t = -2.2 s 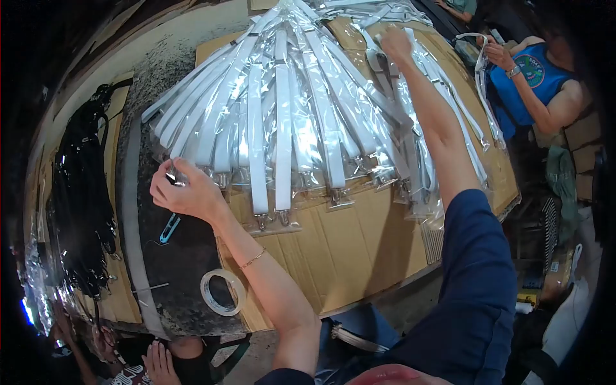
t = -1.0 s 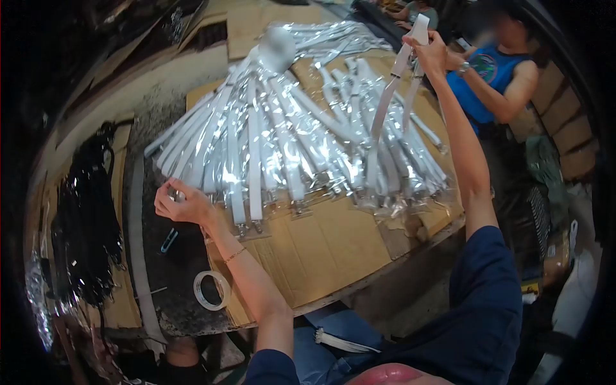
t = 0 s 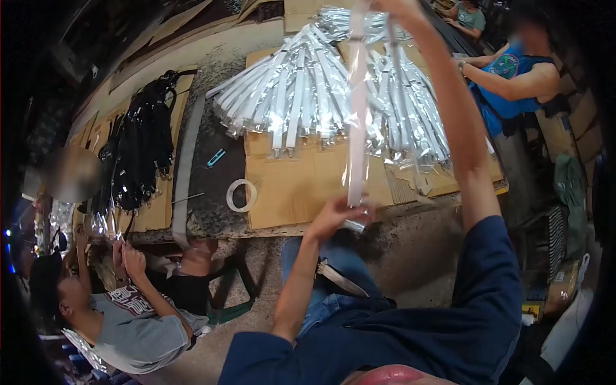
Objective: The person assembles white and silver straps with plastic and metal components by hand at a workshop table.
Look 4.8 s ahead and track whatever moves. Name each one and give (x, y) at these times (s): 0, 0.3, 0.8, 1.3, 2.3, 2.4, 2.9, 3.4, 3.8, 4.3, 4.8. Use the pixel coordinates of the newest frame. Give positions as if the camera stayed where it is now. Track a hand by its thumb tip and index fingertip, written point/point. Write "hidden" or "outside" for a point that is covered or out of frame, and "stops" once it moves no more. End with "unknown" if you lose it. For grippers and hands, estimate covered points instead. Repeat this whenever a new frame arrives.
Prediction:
white suspenders in clear plastic sleeves: (358, 77) (297, 88) (281, 185) stops
roll of clear tape: (241, 195) (241, 195) (241, 195) (253, 245) (288, 239) (289, 239) (291, 240) (290, 240) (293, 244) (288, 250) (300, 283)
left hand: (362, 210)/(366, 195) (313, 241)/(317, 234) (253, 199)/(243, 195) (264, 253)/(257, 251) (294, 250)/(292, 244) (295, 248)/(290, 244) (297, 246)/(288, 246) (297, 247)/(288, 248) (301, 250)/(292, 249) (295, 256)/(294, 251) (297, 280)/(299, 272)
right hand: outside (291, 68)/(303, 63) (262, 180)/(256, 174) (282, 236)/(280, 234) (307, 243)/(305, 244) (308, 241)/(305, 242) (308, 242)/(307, 242) (308, 243)/(304, 240) (312, 246)/(311, 249) (320, 247)/(319, 247) (300, 275)/(307, 250)

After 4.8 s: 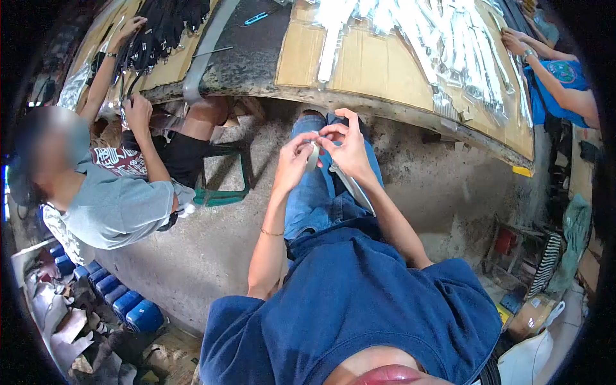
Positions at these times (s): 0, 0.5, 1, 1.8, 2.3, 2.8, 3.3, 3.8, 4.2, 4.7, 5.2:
white suspenders in clear plastic sleeves: (333, 29) (333, 29) (333, 29) (333, 29) (333, 29) outside outside hidden (585, 192) (477, 295) (450, 262)
roll of clear tape: (313, 156) (313, 156) (324, 154) (285, 87) (266, 57) (261, 62) stops
left hand: (314, 145)/(318, 137) (309, 161)/(299, 138) (322, 160)/(322, 147) (287, 46)/(275, 42) (283, 50)/(272, 38) outside outside unknown
right hand: (319, 140)/(335, 114) (318, 153)/(329, 133) (331, 149)/(347, 136) (310, 36)/(317, 19) (380, 58)/(393, 47) stops

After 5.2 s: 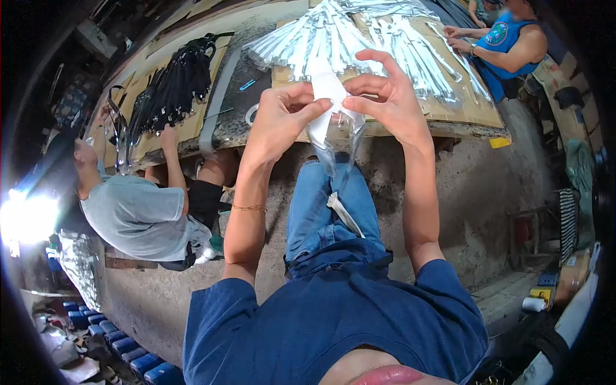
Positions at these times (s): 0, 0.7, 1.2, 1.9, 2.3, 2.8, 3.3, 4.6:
white suspenders in clear plastic sleeves: (332, 104) (300, 84) (303, 76) (300, 87) (296, 89) (296, 88) (296, 92) (322, 73)
left hand: (328, 104)/(329, 97) (298, 84)/(295, 73) (298, 75)/(286, 68) (289, 83)/(293, 79) (288, 82)/(290, 76) (290, 81)/(292, 75) (290, 85)/(294, 80) (316, 73)/(320, 32)
right hand: (346, 104)/(354, 59) (307, 82)/(316, 34) (309, 78)/(318, 27) (318, 52)/(328, 17) (298, 78)/(300, 76) (296, 80)/(301, 69) (300, 83)/(303, 76) (330, 68)/(328, 66)

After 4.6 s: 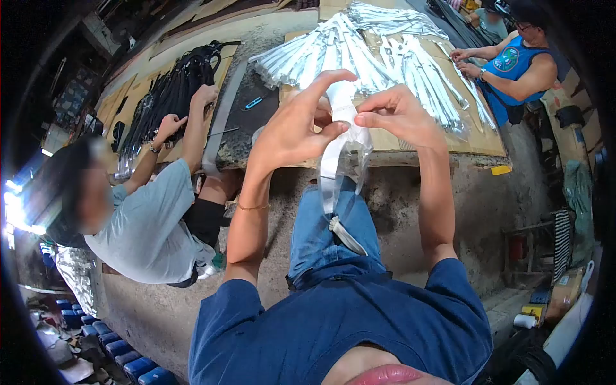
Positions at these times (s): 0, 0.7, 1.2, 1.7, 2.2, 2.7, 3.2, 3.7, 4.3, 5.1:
white suspenders in clear plastic sleeves: (346, 125) (367, 64) (342, 45) (319, 121) stops
roll of clear tape: (263, 138) (263, 138) (263, 138) (263, 138) (257, 140) (307, 218) (314, 208) (310, 206) (304, 202) (287, 153)
left hand: (343, 129)/(351, 82) (346, 135)/(348, 135) (304, 168)/(307, 168) (276, 152)/(269, 150) (270, 137)/(265, 140) (318, 219)/(314, 219) (328, 209)/(329, 206) (330, 205)/(327, 204) (326, 201)/(323, 201) (298, 148)/(287, 146)
right hand: (357, 123)/(352, 116) (379, 45)/(379, 47) (347, 24)/(350, 25) (287, 107)/(281, 100) (285, 130)/(283, 132) (334, 221)/(333, 223) (341, 208)/(340, 206) (339, 207)/(339, 207) (339, 202)/(338, 199) (307, 143)/(312, 125)

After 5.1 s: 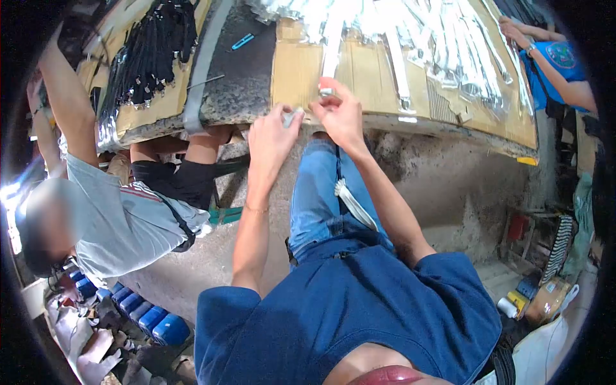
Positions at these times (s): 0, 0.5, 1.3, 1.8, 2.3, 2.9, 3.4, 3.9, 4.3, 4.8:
white suspenders in clear plastic sleeves: (336, 29) (336, 29) (336, 29) outside hidden hidden hidden hidden (545, 305) (543, 286)
roll of clear tape: (285, 119) (273, 94) (258, 63) stops
left hand: (300, 114)/(284, 110) (288, 63)/(265, 61) (341, 17)/(327, 16) outside unknown
right hand: (312, 106)/(320, 80) (302, 56)/(311, 40) (451, 88)/(453, 82) (448, 88)/(452, 82) (516, 60)/(533, 64) unknown

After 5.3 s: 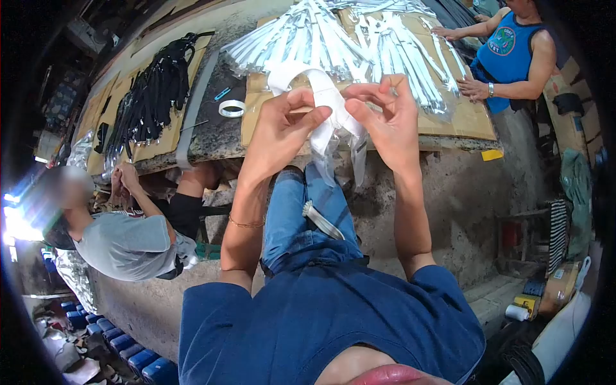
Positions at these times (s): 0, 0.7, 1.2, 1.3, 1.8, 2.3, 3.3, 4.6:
white suspenders in clear plastic sleeves: (333, 111) (333, 115) (323, 108) (321, 107) (324, 101) (308, 64) (313, 47) (302, 42)
left hand: (330, 108)/(325, 107) (326, 123)/(326, 113) (326, 117)/(319, 110) (323, 113)/(313, 110) (325, 99)/(316, 103) (310, 56)/(303, 49) (324, 40)/(314, 33) (304, 31)/(295, 31)
right hand: (347, 101)/(378, 90) (341, 112)/(370, 94) (332, 114)/(358, 90) (330, 114)/(357, 89) (328, 110)/(359, 81) (353, 117)/(382, 104) (387, 38)/(381, 21) (316, 39)/(318, 34)

